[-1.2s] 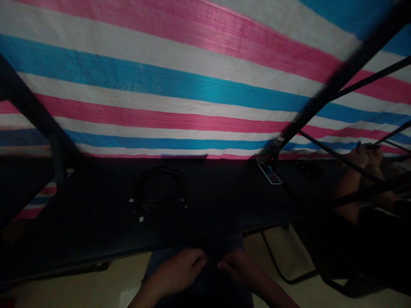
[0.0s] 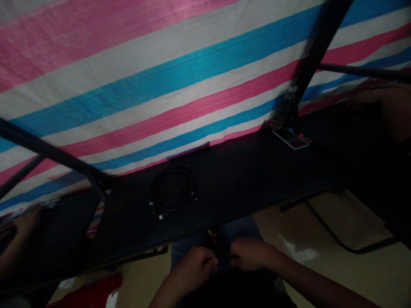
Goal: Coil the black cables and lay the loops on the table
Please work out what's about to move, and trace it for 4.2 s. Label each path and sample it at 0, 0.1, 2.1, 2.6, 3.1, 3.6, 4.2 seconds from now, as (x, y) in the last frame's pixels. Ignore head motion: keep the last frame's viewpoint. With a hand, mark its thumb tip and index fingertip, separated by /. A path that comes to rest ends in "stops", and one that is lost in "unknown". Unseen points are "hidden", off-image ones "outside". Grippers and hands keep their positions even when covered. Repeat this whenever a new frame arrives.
black cable: (223, 261) (220, 259) (221, 247) (204, 249) (202, 249) (205, 245) (208, 242)
left hand: (213, 260)/(215, 273) (209, 260)/(211, 273) (216, 185)/(217, 193) (214, 186)/(209, 185) (213, 186)/(210, 185) (216, 185)/(216, 190) (214, 186)/(220, 191)
right hand: (235, 269)/(238, 273) (236, 269)/(240, 272) outside (158, 304)/outside (159, 293)/(162, 300) (170, 276)/(172, 283) (178, 271)/(181, 278)

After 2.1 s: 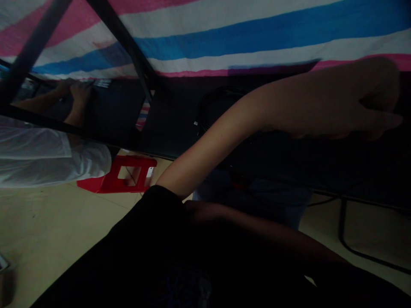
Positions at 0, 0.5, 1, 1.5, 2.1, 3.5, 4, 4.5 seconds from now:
black cable: (257, 192) (248, 189) (247, 188) (251, 187) (261, 188) hidden hidden hidden
left hand: (392, 127)/(369, 144) (379, 127)/(373, 121) (378, 126)/(375, 121) (374, 126)/(364, 136) (371, 128)/(360, 143) (350, 164)/(341, 170) (353, 180)/(341, 190) (338, 178)/(320, 190)
right hand: (180, 225)/(177, 225) (194, 202)/(194, 209) (197, 197)/(195, 200) (208, 191)/(206, 195) (219, 193)/(218, 198) unknown

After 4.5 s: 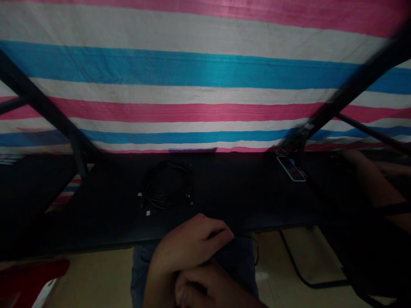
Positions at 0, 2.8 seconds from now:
left hand: (232, 234)/(234, 244) (212, 181)/(221, 178)

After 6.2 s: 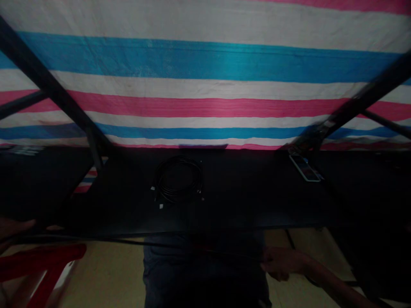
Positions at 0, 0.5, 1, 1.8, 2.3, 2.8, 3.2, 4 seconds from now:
black cable: (173, 246) (179, 273) (202, 143) (170, 250) (192, 216) (227, 209) (224, 204) (220, 192)
right hand: (260, 265)/(277, 275) (265, 266)/(287, 278) (245, 242)/(246, 262) (212, 201)/(205, 221) (211, 185)/(207, 198) (222, 188)/(229, 202) (233, 189)/(235, 204) (244, 172)/(242, 184)

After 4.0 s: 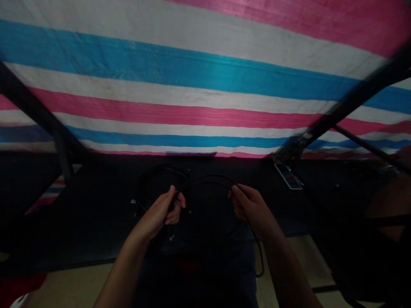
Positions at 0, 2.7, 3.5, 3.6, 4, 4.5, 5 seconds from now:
black cable: (207, 205) (183, 245) (191, 267) (191, 263) (218, 204) (229, 188) (231, 184)
left hand: (177, 185)/(183, 205) (187, 259)/(189, 253) (217, 242)/(226, 244) (216, 236)/(225, 238) (209, 179)/(203, 185) (212, 174)/(214, 174) (213, 168)/(214, 170)
right hand: (232, 184)/(230, 196) outside/(179, 294) (202, 254)/(200, 199) (204, 244)/(201, 203) (234, 192)/(239, 201) (247, 176)/(248, 182) (254, 175)/(250, 174)

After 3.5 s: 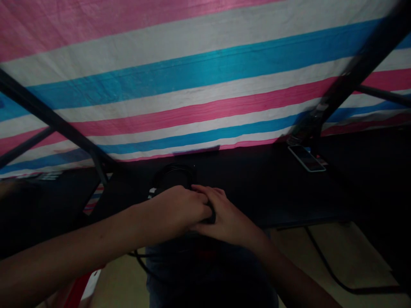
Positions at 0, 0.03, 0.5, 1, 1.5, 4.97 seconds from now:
black cable: (177, 240) (178, 237) (212, 193) (233, 178) (238, 175) (235, 172)
left hand: (201, 222)/(203, 221) (201, 217)/(205, 218) (201, 171)/(197, 177) (214, 166)/(217, 166) (217, 161)/(218, 163) (217, 179)/(214, 169)
right hand: (190, 232)/(189, 188) (193, 224)/(192, 192) (226, 180)/(232, 188) (249, 164)/(252, 170) (260, 162)/(258, 162) outside

